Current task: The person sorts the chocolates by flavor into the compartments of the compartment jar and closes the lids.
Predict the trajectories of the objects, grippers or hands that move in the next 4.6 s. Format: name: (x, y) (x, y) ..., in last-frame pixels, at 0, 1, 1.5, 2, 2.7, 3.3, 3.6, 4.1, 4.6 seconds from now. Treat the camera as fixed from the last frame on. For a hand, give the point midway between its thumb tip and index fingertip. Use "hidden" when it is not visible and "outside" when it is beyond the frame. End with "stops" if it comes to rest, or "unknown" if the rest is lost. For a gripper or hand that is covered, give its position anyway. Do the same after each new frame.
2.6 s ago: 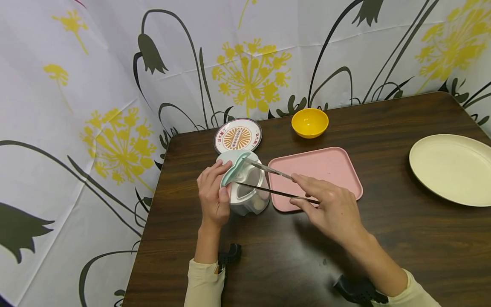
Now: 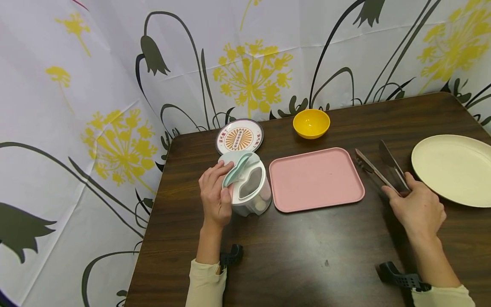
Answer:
right hand: (383, 178) (380, 181) (382, 177) (338, 171) (267, 173) (243, 164) (241, 165) (242, 166) (247, 166)

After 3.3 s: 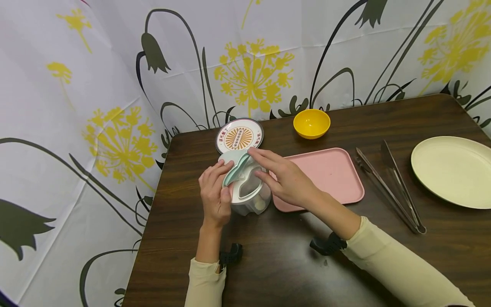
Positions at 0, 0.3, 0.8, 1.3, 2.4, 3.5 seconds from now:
mint green jar lid flap: (237, 169) (237, 169) (238, 171) (244, 175) (249, 179) (250, 181)
left hand: (222, 178) (222, 178) (222, 180) (226, 182) (230, 185) (232, 185)
right hand: (243, 163) (242, 164) (243, 165) (247, 166) (253, 173) (253, 174)

